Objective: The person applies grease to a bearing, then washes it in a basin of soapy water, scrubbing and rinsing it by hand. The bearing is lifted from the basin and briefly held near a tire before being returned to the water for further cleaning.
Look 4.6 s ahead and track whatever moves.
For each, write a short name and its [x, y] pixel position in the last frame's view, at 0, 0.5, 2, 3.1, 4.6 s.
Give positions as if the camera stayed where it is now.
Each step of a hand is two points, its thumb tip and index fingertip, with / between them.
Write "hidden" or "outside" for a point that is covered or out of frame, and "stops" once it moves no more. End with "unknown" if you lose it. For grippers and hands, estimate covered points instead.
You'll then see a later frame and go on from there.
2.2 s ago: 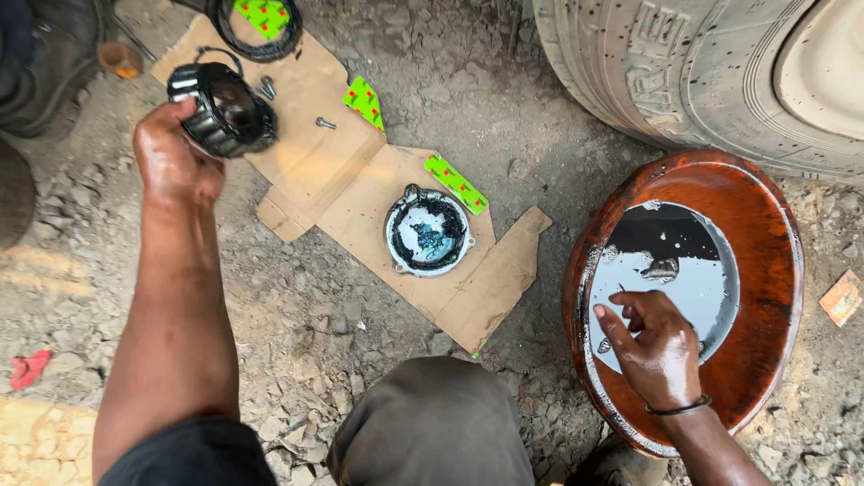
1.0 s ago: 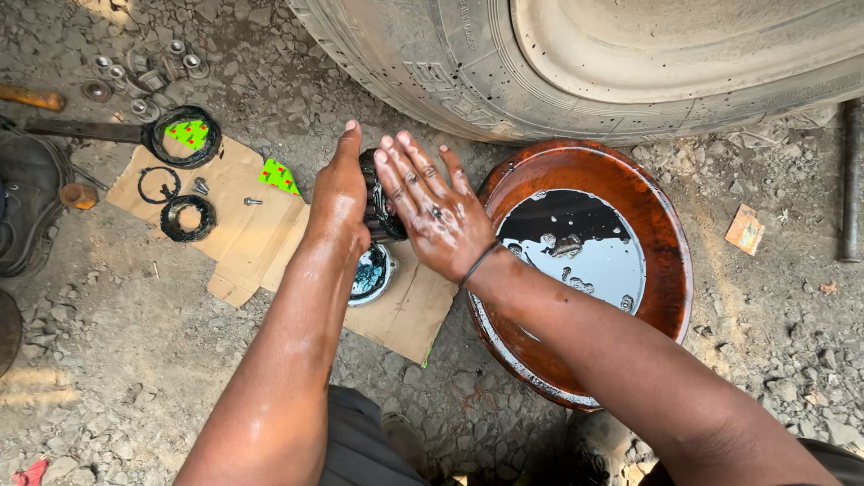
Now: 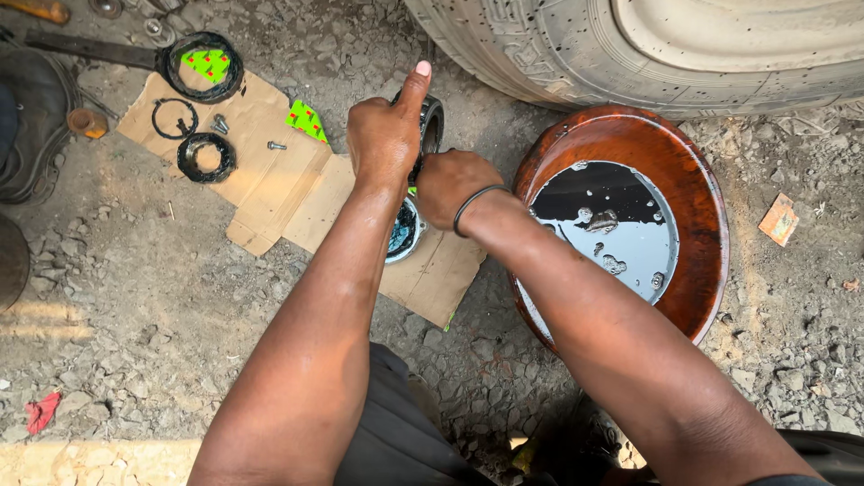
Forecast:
tapered roller bearing: [424, 135] [399, 130] [409, 145] [272, 149] [281, 168]
greasy metal hub cap: [400, 229] [400, 229] [400, 229] [400, 229] [376, 228]
left hand: [429, 69]/[402, 134] [381, 61]/[385, 122] [390, 83]/[402, 116] [276, 166]/[269, 152] [355, 203]/[358, 194]
right hand: [428, 191]/[437, 191] [441, 181]/[423, 198] [419, 281]/[410, 236] [415, 273]/[419, 236] [409, 189]/[372, 194]

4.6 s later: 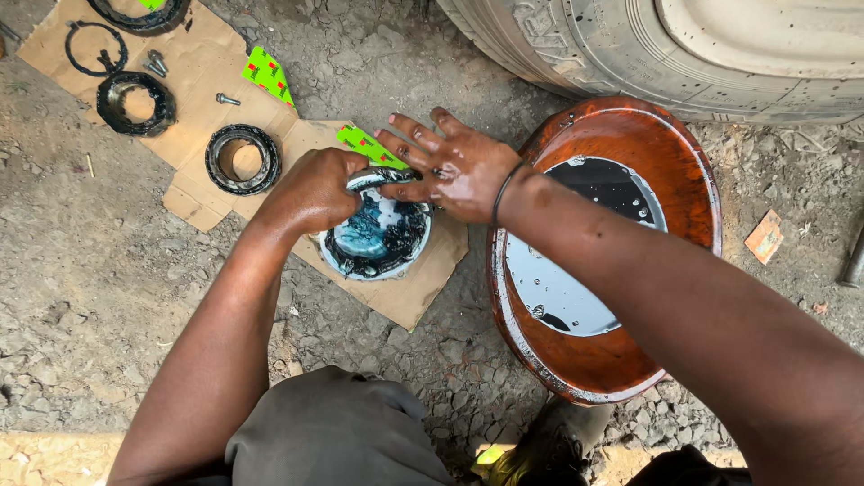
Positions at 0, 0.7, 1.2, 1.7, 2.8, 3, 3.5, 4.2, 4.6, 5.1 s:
greasy metal hub cap: [375, 227] [353, 203] [373, 179] [394, 228] [398, 238] [405, 230] [395, 232] [405, 233] stops
left hand: [353, 197]/[357, 185] [319, 196]/[325, 184] [351, 196]/[348, 183] [354, 224]/[338, 235] [369, 223]/[357, 241] [373, 225]/[372, 244] [363, 206]/[357, 232] [373, 207]/[360, 233] [371, 211]/[358, 238] [362, 229]/[361, 235]
right hand: [423, 193]/[376, 192] [418, 195]/[385, 182] [405, 260]/[407, 203] [438, 271]/[425, 236] [427, 299]/[423, 257] [407, 304]/[421, 260] [412, 217]/[419, 246] [409, 257]/[403, 225] [424, 301]/[425, 254] [380, 233]/[359, 196]

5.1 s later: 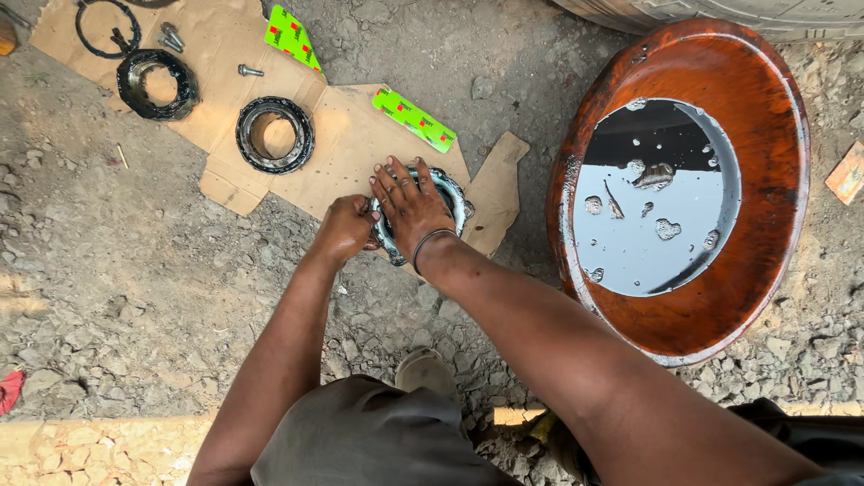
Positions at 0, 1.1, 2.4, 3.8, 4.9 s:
tapered roller bearing: [274, 134] [274, 134] [274, 134] [274, 134] [315, 162]
greasy metal hub cap: [421, 213] [413, 217] [408, 221] [412, 201] [394, 242]
left hand: [376, 214]/[376, 220] [374, 214]/[374, 220] [360, 166]/[345, 178] [375, 198]/[375, 216] [281, 97]/[302, 110]
right hand: [395, 220]/[370, 181] [476, 280]/[445, 238] [475, 284]/[440, 233] [466, 285]/[424, 216] [466, 234]/[476, 187]

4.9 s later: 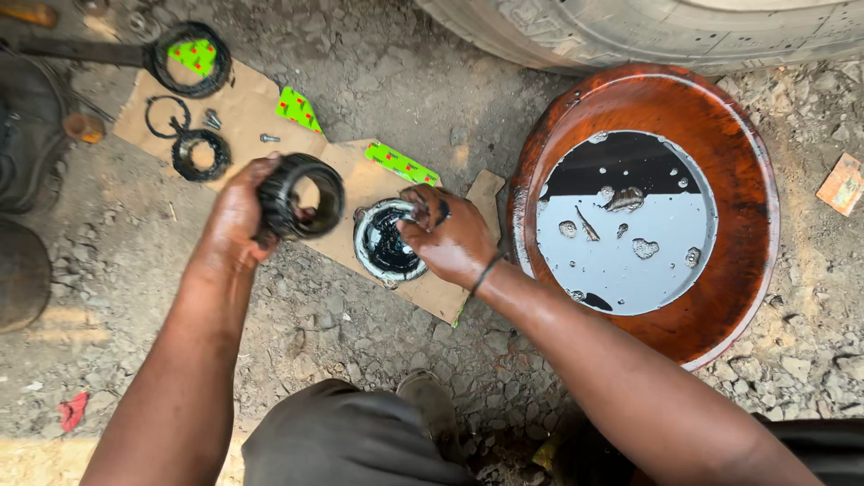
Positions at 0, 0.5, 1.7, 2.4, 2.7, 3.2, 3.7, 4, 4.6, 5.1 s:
tapered roller bearing: [301, 197] [364, 245] [376, 179] [366, 192] [364, 161] [302, 148] [312, 141] [322, 150] [350, 153] [326, 159]
left hand: [268, 152]/[287, 161] [341, 142]/[357, 196] [336, 120]/[342, 191] [330, 119]/[341, 200] [326, 103]/[332, 185] [229, 93]/[273, 134] [240, 89]/[283, 119] [259, 86]/[298, 116] [313, 83]/[325, 136] [281, 84]/[307, 129]
right hand: [400, 225]/[404, 191] [381, 229]/[362, 171] [375, 187]/[366, 189] [362, 182]/[367, 156] [371, 184]/[358, 191] [391, 186]/[367, 213] [383, 188]/[386, 206] [423, 129]/[376, 138] [421, 115]/[371, 133] [393, 130]/[390, 84]

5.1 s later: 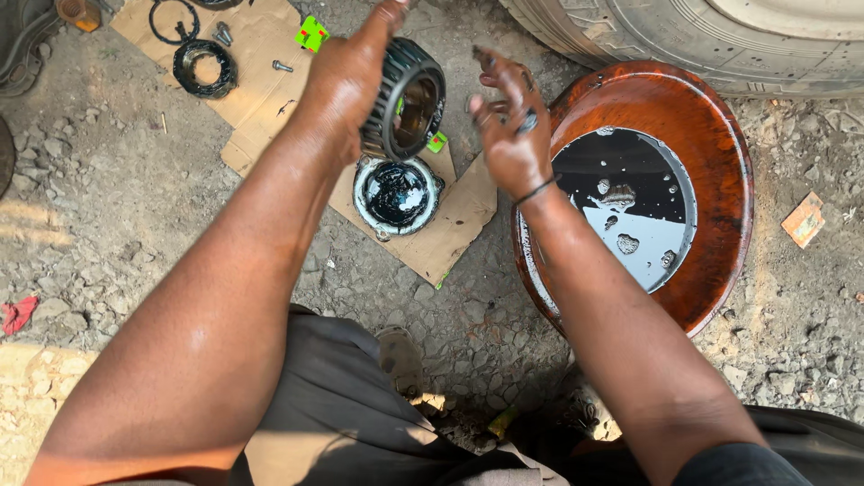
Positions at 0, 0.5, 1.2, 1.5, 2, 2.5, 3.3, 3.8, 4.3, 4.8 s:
tapered roller bearing: [404, 101] [367, 113] [369, 111] [367, 117] [399, 127] [446, 147] [411, 145] [409, 139] [393, 111] [385, 112]
left hand: [393, 6]/[397, 64] [360, 17]/[367, 58] [366, 31]/[365, 64] [365, 35]/[363, 71] [376, 40]/[391, 75] [434, 79]/[422, 106] [398, 40]/[396, 67] [397, 34]/[393, 59] [367, 14]/[377, 41] [358, 11]/[366, 27]
right hand: [481, 91]/[491, 42] [464, 140]/[401, 102] [426, 223]/[402, 169] [448, 233]/[420, 202] [387, 187]/[417, 139] [468, 197]/[439, 164] [434, 189]/[404, 135] [451, 154]/[437, 101] [467, 162]/[439, 159] [434, 156]/[430, 132]

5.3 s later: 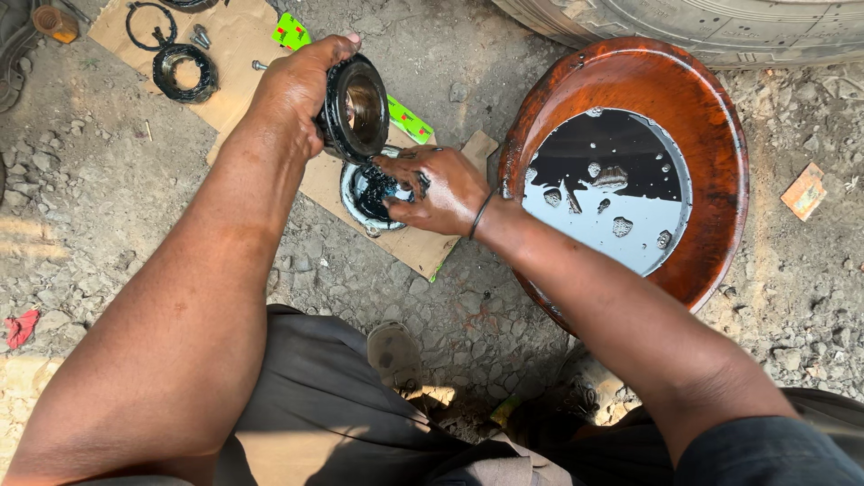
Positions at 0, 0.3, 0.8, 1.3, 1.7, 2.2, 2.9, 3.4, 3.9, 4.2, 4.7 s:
tapered roller bearing: [355, 109] [356, 98] [350, 87] [343, 101] [356, 99] [359, 96] [362, 102] [394, 96] [518, 89] [509, 132] [491, 142]
left hand: [348, 36]/[356, 49] [349, 26]/[355, 48] [310, 16]/[352, 54] [300, 21]/[334, 63] [325, 21]/[348, 67] [330, 22]/[355, 63] [331, 19]/[353, 40] [354, 6]/[375, 23] [460, 25]/[445, 71] [486, 46]/[496, 81] [482, 59]/[499, 89]
right hand: [391, 209]/[376, 158] [363, 169]/[351, 140] [393, 76]/[362, 81] [402, 155]/[396, 163] [395, 166]/[397, 167] [391, 244]/[379, 188] [400, 223]/[391, 170] [385, 151]/[420, 95] [541, 134]/[534, 96] [534, 149]/[528, 115] [488, 184]/[496, 143]

